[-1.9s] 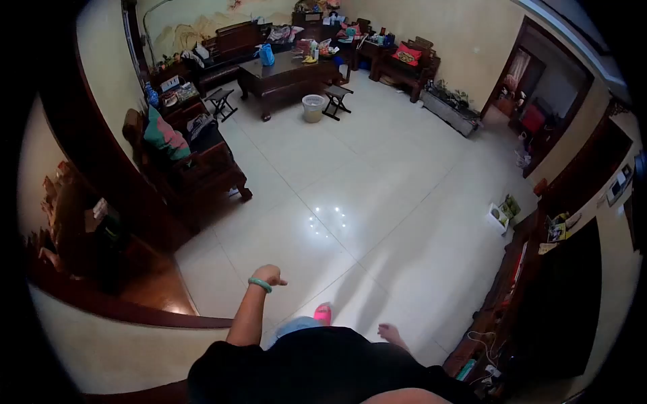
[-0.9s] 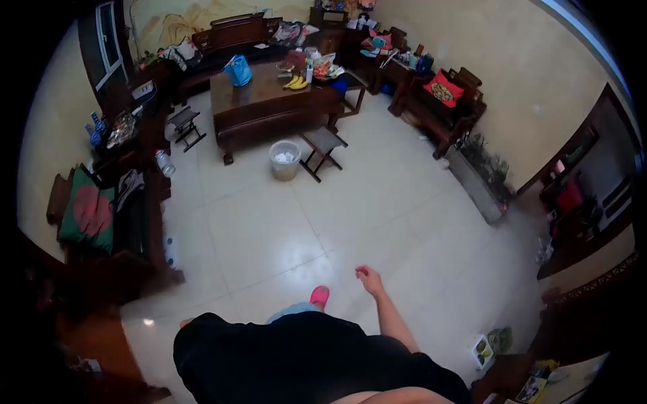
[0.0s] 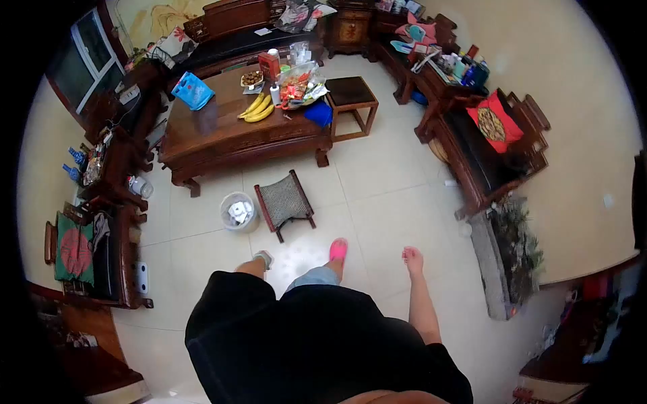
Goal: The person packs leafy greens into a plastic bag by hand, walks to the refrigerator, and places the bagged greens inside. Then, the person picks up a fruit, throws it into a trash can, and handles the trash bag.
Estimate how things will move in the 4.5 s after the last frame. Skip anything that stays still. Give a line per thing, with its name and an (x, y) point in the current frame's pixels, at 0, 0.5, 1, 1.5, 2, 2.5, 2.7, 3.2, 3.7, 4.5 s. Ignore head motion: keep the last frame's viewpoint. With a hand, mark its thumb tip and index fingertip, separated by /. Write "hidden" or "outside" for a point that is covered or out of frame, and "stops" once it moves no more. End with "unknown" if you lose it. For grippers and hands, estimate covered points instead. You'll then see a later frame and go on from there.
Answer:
clear plastic bag: hidden hidden hidden (407, 51) (407, 51) (408, 51) (409, 45) (403, 30) (381, 21) (320, 14)
left hand: (266, 266)/(265, 266) (361, 158)/(362, 159) (354, 126)/(354, 129) (349, 91)/(349, 94) (365, 45)/(366, 46) (370, 35)/(371, 37) (378, 35)/(379, 36) (401, 32)/(399, 33) (378, 20)/(378, 22) (312, 12)/(313, 11)
right hand: (407, 250)/(404, 249) (429, 223)/(428, 227) (439, 127)/(438, 129) (405, 54)/(404, 56) (403, 53)/(405, 54) (406, 52)/(407, 52) (409, 47)/(411, 47) (407, 29)/(406, 31) (383, 18)/(381, 20) (322, 16)/(321, 18)

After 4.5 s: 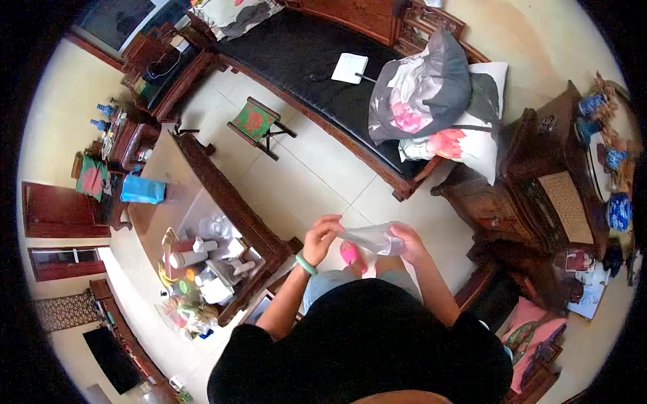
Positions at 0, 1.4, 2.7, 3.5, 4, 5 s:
clear plastic bag: (370, 239) (328, 281) outside (208, 403) (176, 397) (120, 351)
left hand: (336, 232)/(342, 230) (335, 314)/(324, 321) outside outside (179, 401)/(174, 398) (122, 353)/(121, 351)
right hand: (395, 227)/(387, 227) (331, 241)/(321, 239) outside (206, 387)/(207, 386) (171, 392)/(164, 388) (115, 348)/(116, 348)

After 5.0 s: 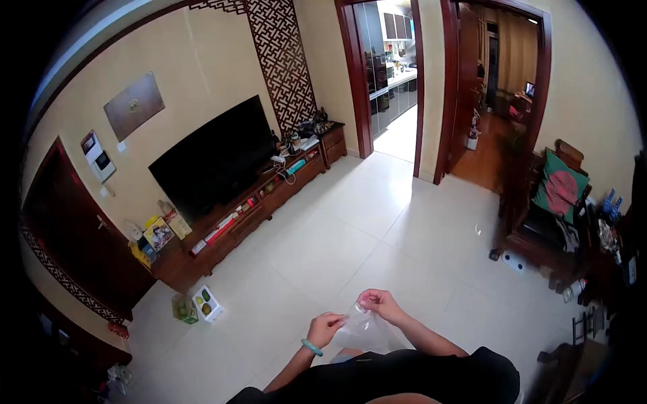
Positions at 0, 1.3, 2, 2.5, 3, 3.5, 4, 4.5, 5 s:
clear plastic bag: (362, 330) (376, 123) (392, 97) (394, 90) (403, 88) (408, 80) (417, 80) (420, 69) (423, 61)
left hand: (343, 324)/(345, 317) (371, 118)/(373, 120) (389, 96)/(389, 99) (390, 86)/(392, 89) (396, 84)/(397, 83) (404, 80)/(405, 80) (413, 79)/(414, 79) (415, 69)/(417, 68) (420, 61)/(421, 60)
right hand: (361, 303)/(359, 302) (372, 113)/(371, 116) (392, 91)/(391, 92) (392, 85)/(394, 87) (410, 88)/(409, 88) (410, 79)/(409, 79) (418, 79)/(419, 79) (424, 69)/(422, 68) (427, 61)/(425, 60)

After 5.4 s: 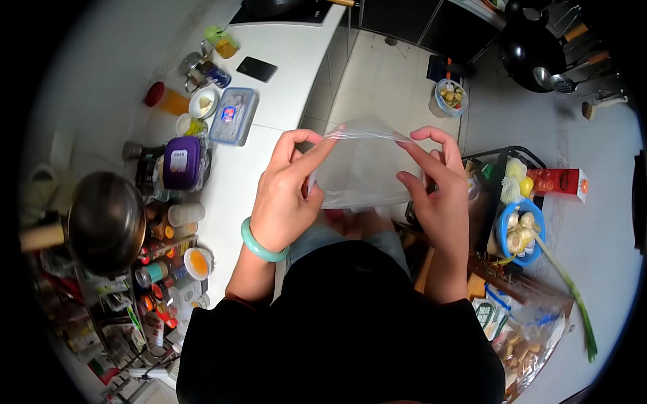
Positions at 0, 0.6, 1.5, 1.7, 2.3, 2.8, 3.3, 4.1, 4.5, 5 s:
clear plastic bag: (362, 167) (408, 47) (425, 2) outside outside outside outside outside stops
bunch of leafy greens: outside outside outside outside outside outside (491, 5) stops
left hand: (309, 188)/(335, 141) (382, 55)/(391, 37) outside outside outside outside outside outside stops
right hand: (408, 177)/(405, 144) (425, 51)/(421, 31) (436, 6)/(433, 4) outside outside outside outside/(502, 3) outside/(496, 7) stops

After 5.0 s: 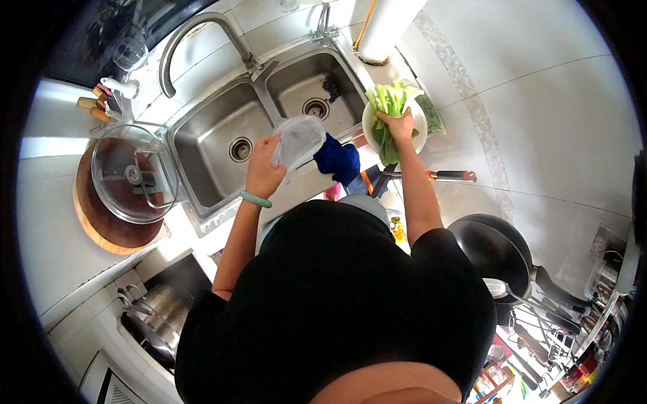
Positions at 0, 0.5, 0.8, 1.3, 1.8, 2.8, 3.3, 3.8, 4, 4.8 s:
clear plastic bag: (298, 141) (297, 144) (297, 139) (295, 131) (299, 116) (292, 96) (298, 93) (302, 92) (304, 94) (288, 96)
bunch of leafy greens: (392, 117) (391, 118) (401, 116) (430, 102) (370, 109) (328, 141) (336, 141) (338, 146) (334, 142) (338, 147)
left hand: (279, 165)/(279, 136) (278, 166)/(278, 137) (276, 162)/(279, 135) (282, 153)/(279, 123) (285, 127)/(285, 102) (293, 122)/(304, 92) (300, 129)/(309, 111) (318, 120)/(320, 108) (296, 108)/(294, 101) (318, 105)/(318, 100)
right hand: (378, 115)/(401, 110) (374, 115)/(396, 107) (389, 112)/(401, 101) (424, 94)/(432, 85) (353, 128)/(355, 96) (322, 156)/(314, 113) (322, 144)/(316, 122) (320, 145)/(333, 108) (319, 143)/(328, 107) (312, 137)/(325, 106)

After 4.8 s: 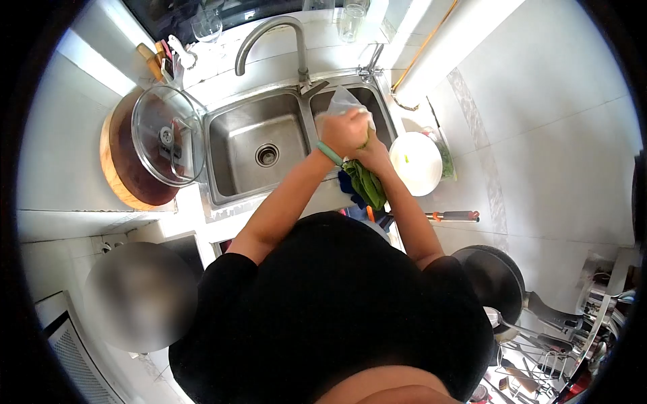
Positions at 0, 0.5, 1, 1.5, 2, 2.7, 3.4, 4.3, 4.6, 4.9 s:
clear plastic bag: (346, 107) (350, 105) (343, 102) (336, 109) (342, 128) (337, 127) (336, 126) (340, 91) (335, 104) (342, 131)
bunch of leafy greens: (365, 170) (369, 148) (362, 148) (353, 144) (349, 161) (349, 144) (341, 116) (343, 105) (332, 115) (332, 121)
left hand: (368, 121)/(369, 117) (338, 122)/(341, 117) (325, 101)/(320, 100) (334, 122)/(333, 111) (339, 120)/(339, 119) (330, 125)/(326, 130) (318, 90)/(319, 104) (348, 55)/(345, 73) (346, 63)/(335, 70) (340, 71)/(333, 72)
right hand: (350, 152)/(364, 129) (362, 136)/(358, 139) (363, 117)/(358, 125) (368, 121)/(354, 120) (347, 142)/(338, 142) (346, 125)/(336, 123) (356, 119)/(350, 112) (344, 111)/(354, 77) (338, 99)/(334, 79) (334, 103)/(329, 94)

